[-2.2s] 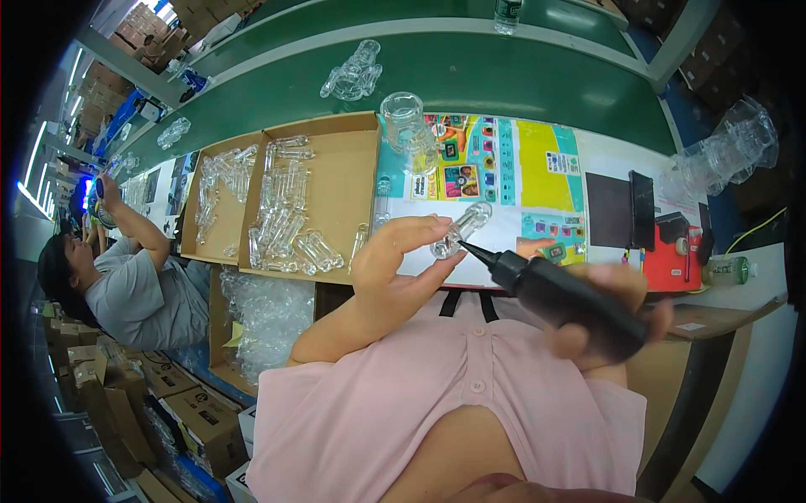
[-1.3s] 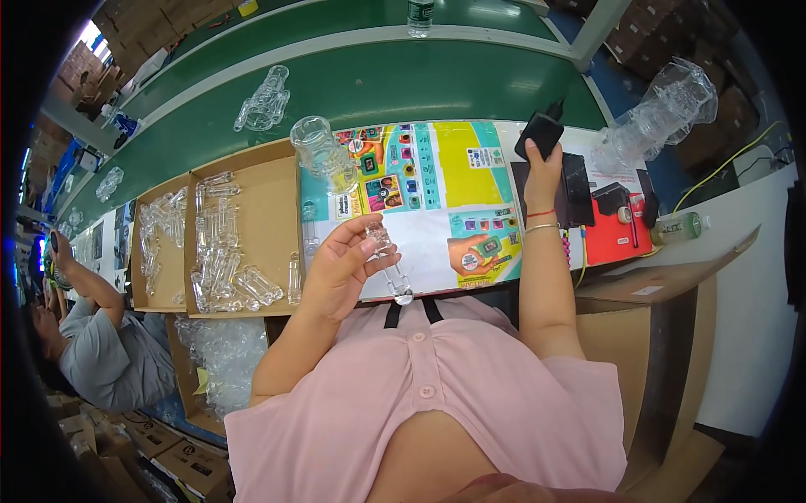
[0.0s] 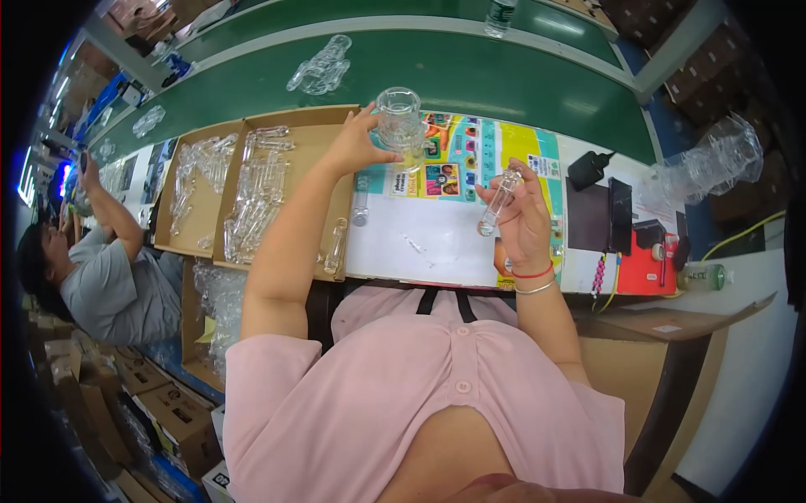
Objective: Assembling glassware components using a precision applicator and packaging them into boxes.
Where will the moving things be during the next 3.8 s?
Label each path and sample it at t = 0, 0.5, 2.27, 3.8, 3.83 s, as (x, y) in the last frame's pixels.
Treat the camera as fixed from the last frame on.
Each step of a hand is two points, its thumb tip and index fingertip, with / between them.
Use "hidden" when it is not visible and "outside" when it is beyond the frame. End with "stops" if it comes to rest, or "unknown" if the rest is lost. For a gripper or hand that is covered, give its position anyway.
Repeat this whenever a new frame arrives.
clear glass figurine body: (401, 128) (429, 185) (419, 213) (297, 239) (300, 238)
small glass arm piece: (499, 204) (491, 228) (460, 273) (345, 261) (347, 260)
left hand: (394, 167)/(393, 114) (421, 261)/(406, 182) (422, 294)/(430, 208) (289, 259)/(289, 216) (295, 259)/(292, 216)
right hand: (523, 185)/(513, 161) (506, 230)/(511, 186) (471, 179)/(424, 169) (383, 192)/(368, 179) (384, 194)/(370, 181)

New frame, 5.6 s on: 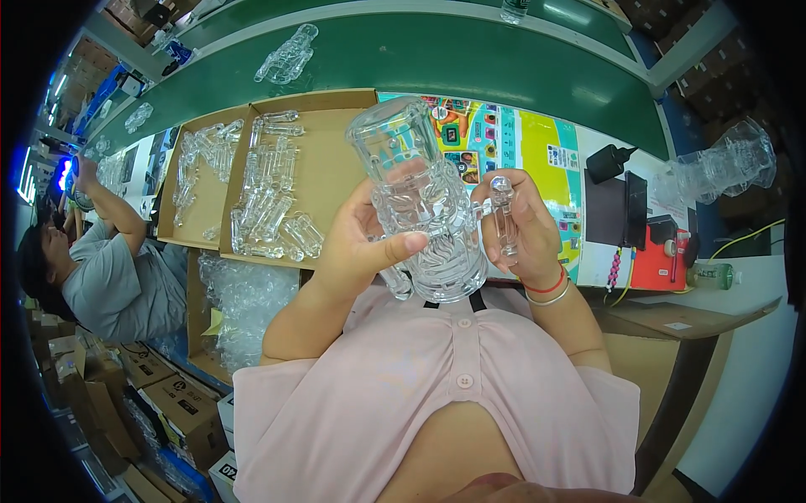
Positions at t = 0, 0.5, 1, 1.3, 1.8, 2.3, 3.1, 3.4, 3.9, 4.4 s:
clear glass figurine body: (419, 201) (419, 203) (421, 209) (421, 213) (417, 206) (410, 190) (410, 171) stops
small glass arm piece: (394, 277) (392, 278) (389, 282) (387, 281) (386, 277) (381, 253) (375, 203) stops
small glass arm piece: (504, 220) (498, 229) (499, 239) (498, 245) (510, 227) (493, 167) (546, 162) (566, 161) stops
left hand: (425, 240)/(414, 166) (427, 244)/(411, 170) (425, 251)/(420, 175) (431, 263)/(424, 181) (412, 235)/(411, 173) (412, 201)/(404, 157) (332, 176)/(318, 153) (268, 201)/(254, 185) (281, 205)/(271, 186) (231, 172)/(220, 169)
right hand: (529, 192)/(485, 177) (517, 218)/(492, 192) (515, 235)/(498, 198) (511, 241)/(503, 207) (527, 209)/(507, 185) (509, 145)/(495, 139) (564, 164)/(571, 150) (633, 192)/(644, 189) (594, 164)/(617, 162) (596, 162)/(613, 162)

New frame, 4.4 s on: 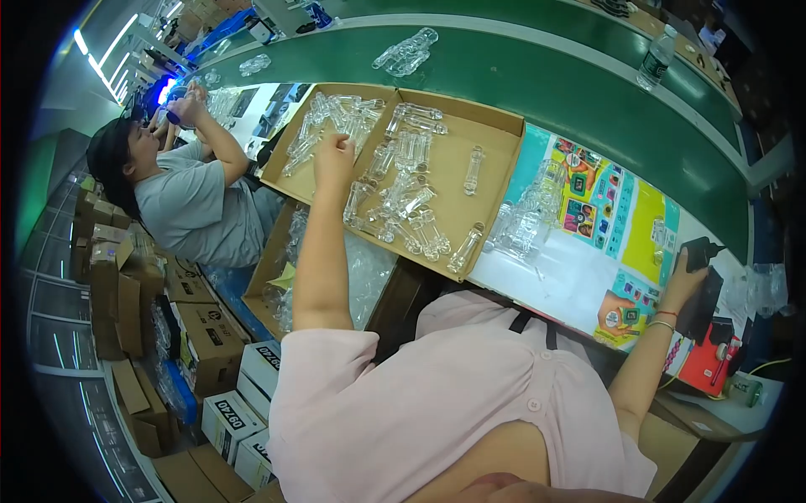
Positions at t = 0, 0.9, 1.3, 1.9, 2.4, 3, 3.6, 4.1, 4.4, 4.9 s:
black glue bottle: (696, 254) (713, 267) (691, 257) (761, 300) (716, 334) (711, 339) (706, 345) (666, 378) (667, 392) (655, 389)
small glass arm piece: hidden (341, 109) (572, 217) (614, 264) (622, 269) (623, 268) (622, 272) (606, 280) (609, 307) (604, 290)
left hand: (361, 144)/(350, 137) (334, 116)/(328, 111) (546, 225)/(547, 193) (582, 289)/(592, 253) (588, 295)/(596, 265) (586, 294)/(598, 267) (585, 293)/(606, 273) (582, 292)/(603, 268) (584, 313)/(593, 266) (582, 303)/(587, 269)
right hand: (687, 249)/(701, 253) (698, 255)/(705, 259) (670, 273)/(692, 250) (765, 314)/(759, 277) (716, 335)/(708, 301) (706, 349)/(702, 307) (699, 348)/(702, 311) (623, 414)/(671, 366) (623, 427)/(673, 385) (614, 423)/(658, 389)

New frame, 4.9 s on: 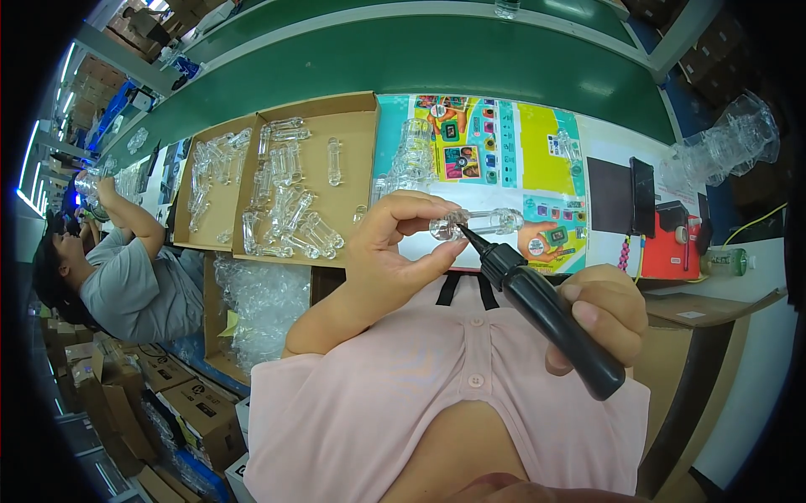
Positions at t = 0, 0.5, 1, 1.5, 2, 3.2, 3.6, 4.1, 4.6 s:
black glue bottle: (552, 318) (601, 216) (636, 130) (625, 146) (618, 147) stops
clear glass figurine body: (413, 157) (413, 157) (413, 157) (413, 157) (413, 157) (427, 158) (410, 173) (421, 178) (472, 294)
small glass arm piece: (378, 196) (378, 196) (378, 196) (378, 196) (378, 196) (379, 205) (355, 226) (364, 235) (410, 290)
small glass arm piece: (476, 224) (469, 209) (455, 211) (441, 229) (450, 215) (495, 191) (494, 207) (494, 222) hidden
left hand: (459, 246)/(444, 210) (456, 231)/(438, 201) (439, 216)/(427, 183) (427, 201)/(441, 183) (442, 191)/(451, 181) (433, 222)/(372, 134) (406, 249)/(378, 150) (421, 265)/(383, 161) (437, 319)/(457, 242)
right hand: (541, 364)/(580, 310) (643, 224)/(651, 158) (643, 146)/(637, 128) (618, 143)/(636, 145) (654, 174)/(679, 173) (522, 159)/(501, 137) (522, 200)/(502, 161) (502, 226)/(503, 182) (539, 263)/(461, 211)

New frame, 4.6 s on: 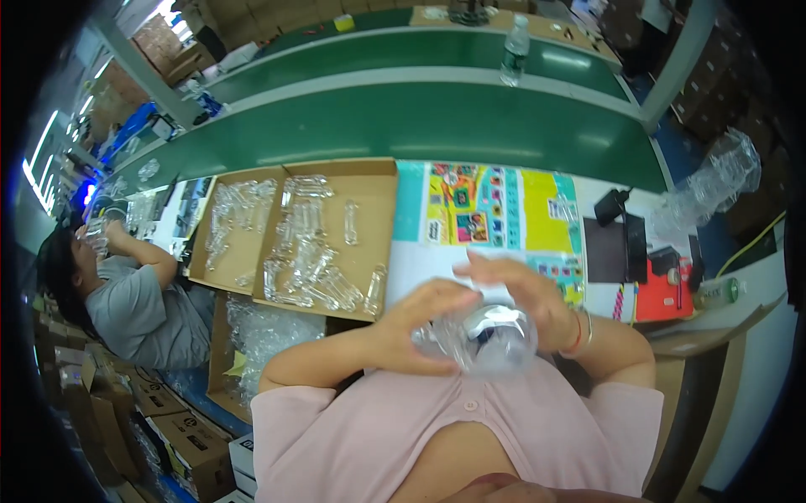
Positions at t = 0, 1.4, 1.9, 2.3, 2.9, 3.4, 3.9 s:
clear glass figurine body: (491, 337) (451, 299) (417, 103) (395, 107) (403, 106) (385, 111) (385, 111)
small glass arm piece: hidden (516, 263) (459, 123) (424, 117) hidden hidden hidden
clear glass figurine body: hidden hidden hidden hidden hidden (676, 389) (698, 394)
clear plastic bag: hidden hidden hidden hidden hidden (679, 382) (704, 387)
clear plastic bag: hidden hidden hidden hidden hidden (656, 436) (672, 433)
left hand: (452, 364)/(473, 298) (467, 323)/(465, 243) (439, 114)/(420, 93) (415, 104)/(402, 87) (445, 156)/(449, 133) (621, 321)/(645, 315) (666, 437)/(683, 449)
right hand: (542, 312)/(480, 273) (529, 276)/(524, 250) (713, 325)/(718, 315) (659, 466)/(658, 469) (651, 464)/(663, 463) (641, 486)/(662, 464) (696, 430)/(696, 412)

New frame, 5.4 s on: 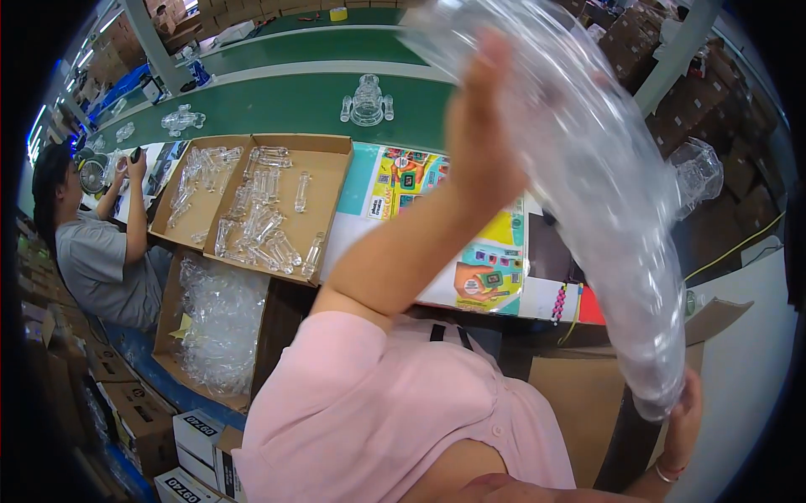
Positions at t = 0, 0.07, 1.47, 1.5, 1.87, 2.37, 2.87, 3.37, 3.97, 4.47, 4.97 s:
clear glass figurine body: hidden hidden outside outside (494, 182) (492, 188) (492, 188) (492, 188) (492, 188) (492, 188) hidden
clear glass figurine body: (542, 88) (489, 66) (447, 52) (445, 50) (446, 44) outside (375, 97) (379, 130) (373, 127) stops
clear glass figurine body: (611, 214) (583, 184) (421, 159) (420, 157) (416, 152) stops
clear plastic bag: hidden hidden outside outside (498, 173) (531, 142) (571, 351) (523, 344) (527, 341) (528, 236) (480, 213)
clear plastic bag: (529, 75) (480, 57) (454, 58) (451, 56) (448, 60) outside (372, 93) (384, 130) (349, 94) (378, 169) (255, 82)
clear plastic bag: (607, 204) (579, 175) (426, 153) (425, 152) (419, 134) (419, 134) (419, 134) (419, 134) (419, 134) (417, 156) (300, 31)
left hand: (514, 64)/(544, 46) outside (446, 137)/(426, 43) (444, 136)/(424, 43) (461, 114)/(449, 18) outside (387, 85)/(379, 66) (386, 135)/(394, 116) (376, 14)/(373, 6) (435, 120)/(433, 112) outside
right hand: (670, 396)/(673, 364) (653, 398)/(667, 333) unknown

